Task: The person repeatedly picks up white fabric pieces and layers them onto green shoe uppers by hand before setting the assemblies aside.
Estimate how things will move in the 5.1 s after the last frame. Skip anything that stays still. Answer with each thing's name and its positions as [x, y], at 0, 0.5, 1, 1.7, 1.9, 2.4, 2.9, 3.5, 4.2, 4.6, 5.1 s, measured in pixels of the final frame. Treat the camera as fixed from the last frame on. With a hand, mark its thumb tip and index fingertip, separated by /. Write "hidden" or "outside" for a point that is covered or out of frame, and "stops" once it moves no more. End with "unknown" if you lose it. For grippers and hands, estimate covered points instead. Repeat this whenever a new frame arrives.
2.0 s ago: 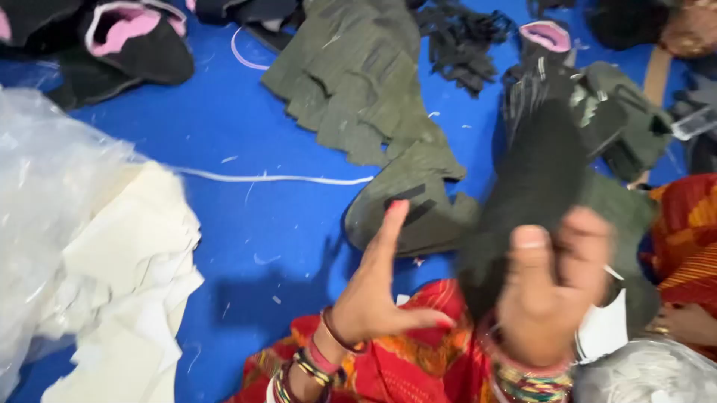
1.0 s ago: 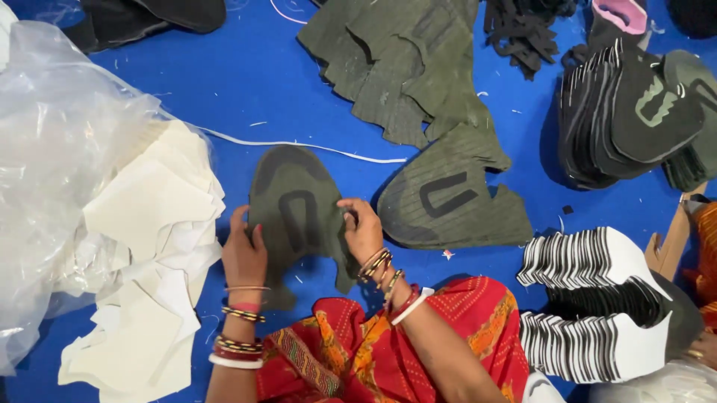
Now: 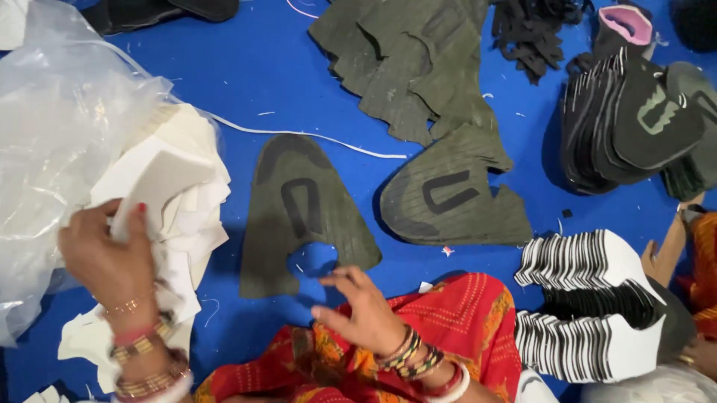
white fabric piece: [157, 185] [344, 240] [347, 246] [346, 248] [347, 246] [335, 244] [343, 239] stops
white fabric piece: hidden [154, 188] [154, 188] [154, 188] [154, 188] [154, 188] [154, 188] [155, 208] [112, 240] [264, 250] [263, 261]
left hand: [150, 218]/[130, 216] [346, 294]/[326, 271] [342, 291]/[325, 266] [340, 291]/[335, 281] [341, 291]/[336, 281] [329, 259]/[318, 228] [192, 253]/[165, 229] [159, 241]/[141, 232] [110, 298]/[100, 294] [246, 279]/[243, 275] [241, 285]/[236, 280]
right hand: [318, 318]/[323, 280] [370, 250]/[370, 237] [369, 254]/[371, 245] [367, 260]/[373, 248] [367, 261]/[374, 248] [327, 261]/[328, 221] [334, 269]/[350, 226] [324, 271]/[330, 237] [285, 283]/[276, 274] [300, 276]/[298, 274] [295, 284]/[298, 278]

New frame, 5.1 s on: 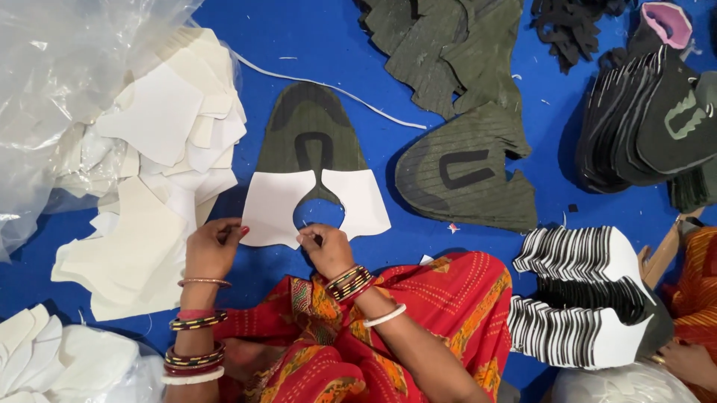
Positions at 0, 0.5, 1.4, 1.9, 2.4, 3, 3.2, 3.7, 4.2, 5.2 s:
white fabric piece: [274, 207] [272, 212] [303, 211] [303, 211] [303, 211] [303, 211] [303, 211] hidden hidden hidden
green shoe upper: [466, 170] [466, 170] [466, 170] [455, 181] [702, 324] [508, 210] [442, 213] [355, 229] [322, 169] [355, 165]
white fabric piece: [129, 241] [129, 241] [129, 241] [129, 241] [129, 241] [129, 241] [129, 241] [129, 241] [129, 241] [117, 217]
left hand: [243, 229]/[238, 223] [246, 230]/[239, 229] [328, 226]/[314, 180] [423, 242]/[423, 201] [448, 244]/[443, 185] [420, 285]/[427, 210] [340, 253]/[356, 216] [284, 242]/[283, 189] [273, 179]/[262, 143] [108, 235]/[98, 229]
right hand: [299, 237]/[301, 233] [300, 241]/[303, 235] [399, 201]/[412, 188] [482, 193]/[478, 196] outside [558, 278]/[545, 227] [562, 244]/[536, 188] [379, 236]/[378, 194] [340, 184]/[359, 147] [359, 226]/[362, 202]

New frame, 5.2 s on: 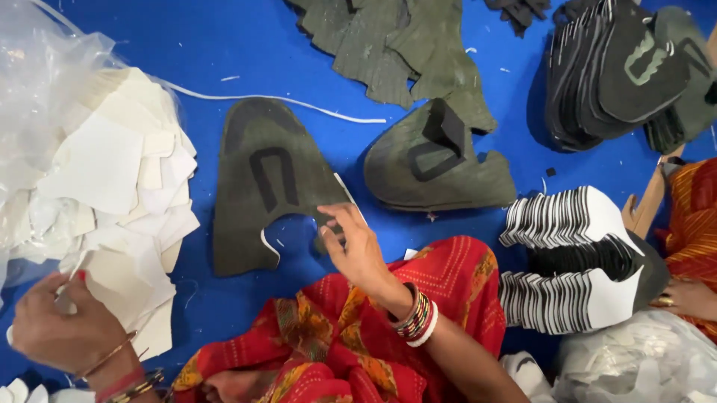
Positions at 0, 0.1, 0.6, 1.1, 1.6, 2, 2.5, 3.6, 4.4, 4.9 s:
white fabric piece: [78, 280] [95, 296] [254, 226] [298, 222] [293, 218] [274, 225] [245, 239] stops
white fabric piece: hidden hidden hidden [171, 329] [171, 329] [171, 329] [171, 329] [184, 352] [270, 306] [270, 306]
white fabric piece: hidden hidden hidden hidden hidden hidden hidden [65, 344] [65, 346] [234, 252]
left hand: [80, 297]/[66, 294] [89, 296]/[78, 304] [227, 246]/[220, 240] [274, 237]/[273, 233] [274, 232]/[268, 231] [261, 240]/[251, 222] [301, 235]/[265, 197] [140, 320]/[138, 294] [142, 296]/[108, 300] [198, 267]/[169, 250]
right hand: [323, 231]/[320, 207] [298, 263]/[296, 244] [268, 243]/[268, 238] [327, 239]/[327, 234] [324, 237]/[324, 230] [298, 255]/[305, 247] [309, 237]/[307, 222] [202, 390]/[174, 308] [235, 316]/[232, 302] [286, 271]/[279, 248]

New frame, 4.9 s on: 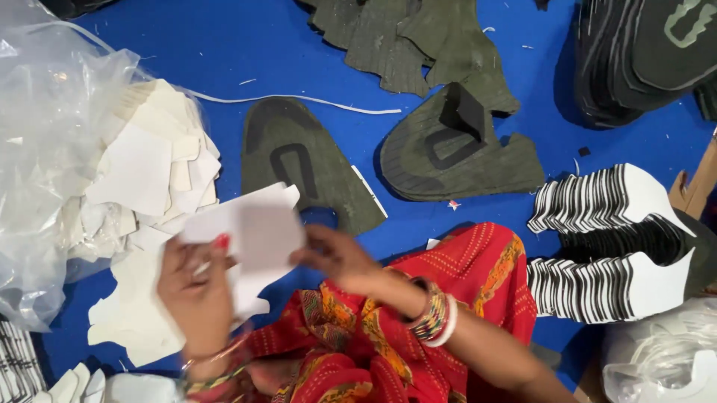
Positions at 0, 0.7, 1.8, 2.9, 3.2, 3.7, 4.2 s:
white fabric piece: [247, 237] [349, 204] [348, 200] [356, 195] stops
green shoe upper: [454, 148] [454, 148] [454, 148] [454, 148] [517, 115] [440, 178] [295, 221]
left hand: [218, 251]/[192, 235] [348, 252]/[329, 225] [348, 247]/[340, 237] [335, 209]/[333, 189] [333, 209]/[333, 184] [388, 252]/[395, 216] [249, 222]/[248, 210]
right hand: [298, 256]/[293, 235] [380, 216]/[378, 207] [379, 215]/[381, 201] [391, 186]/[399, 170] [599, 107]/[587, 118] [497, 216]/[494, 146] [375, 256]/[349, 219]

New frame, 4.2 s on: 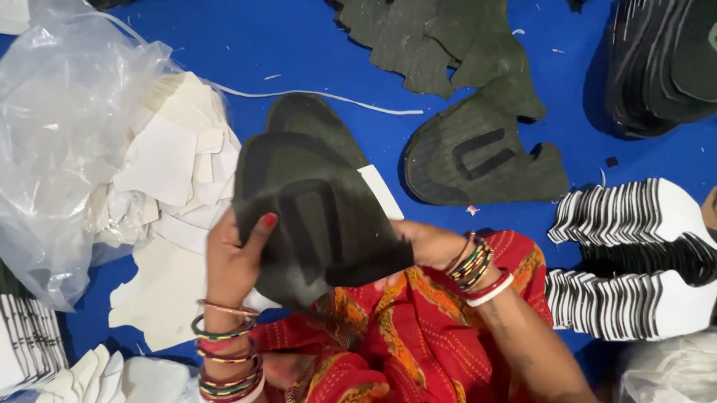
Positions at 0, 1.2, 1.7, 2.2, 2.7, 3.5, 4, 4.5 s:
white fabric piece: [260, 300] [260, 300] [260, 300] [260, 300] [242, 275] [279, 215] [286, 219] [286, 220]
green shoe upper: [314, 218] [301, 157] [314, 169] [311, 168] [313, 161] stops
left hand: [270, 218]/[269, 205] [271, 191]/[251, 157] [282, 195]/[266, 162] [273, 199]/[271, 184] [243, 284]/[199, 281] [264, 233]/[259, 226] [270, 235]/[263, 230] [267, 236]/[260, 233]
right hand: [390, 258]/[365, 219] [385, 183]/[382, 149] [378, 197]/[377, 175] [370, 194]/[365, 181] [379, 218]/[370, 192] [315, 242]/[317, 235] [317, 243]/[320, 239] [318, 243]/[322, 238]

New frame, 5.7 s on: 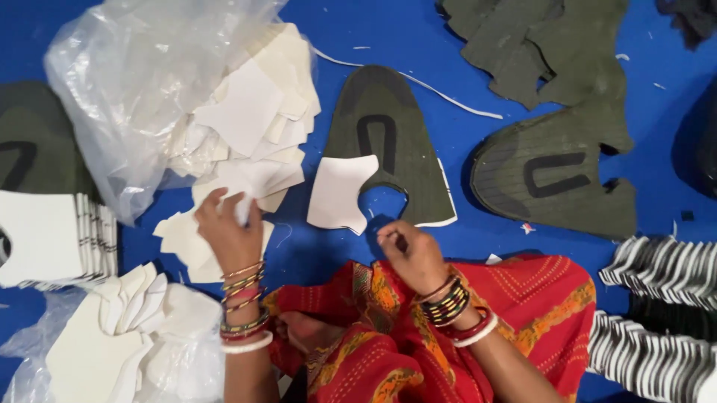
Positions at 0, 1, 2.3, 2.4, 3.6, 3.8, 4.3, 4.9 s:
white fabric piece: [237, 196] [434, 201] [432, 193] [457, 199] [450, 188] stops
green shoe upper: [556, 175] [556, 175] [556, 175] [556, 175] [551, 181] [587, 188] outside [418, 241]
left hand: [254, 203]/[237, 193] [412, 244]/[401, 217] [408, 230]/[404, 211] [402, 208]/[402, 177] [479, 233]/[492, 205] [498, 238]/[503, 207] [629, 336]/[622, 199] [323, 187]/[373, 197]
right hand: [384, 238]/[384, 232] [454, 215]/[453, 211] [442, 209]/[446, 180] [409, 198]/[417, 165] [512, 197]/[516, 196] [656, 212]/[649, 216] [704, 288]/[711, 282] [470, 239]/[453, 213]

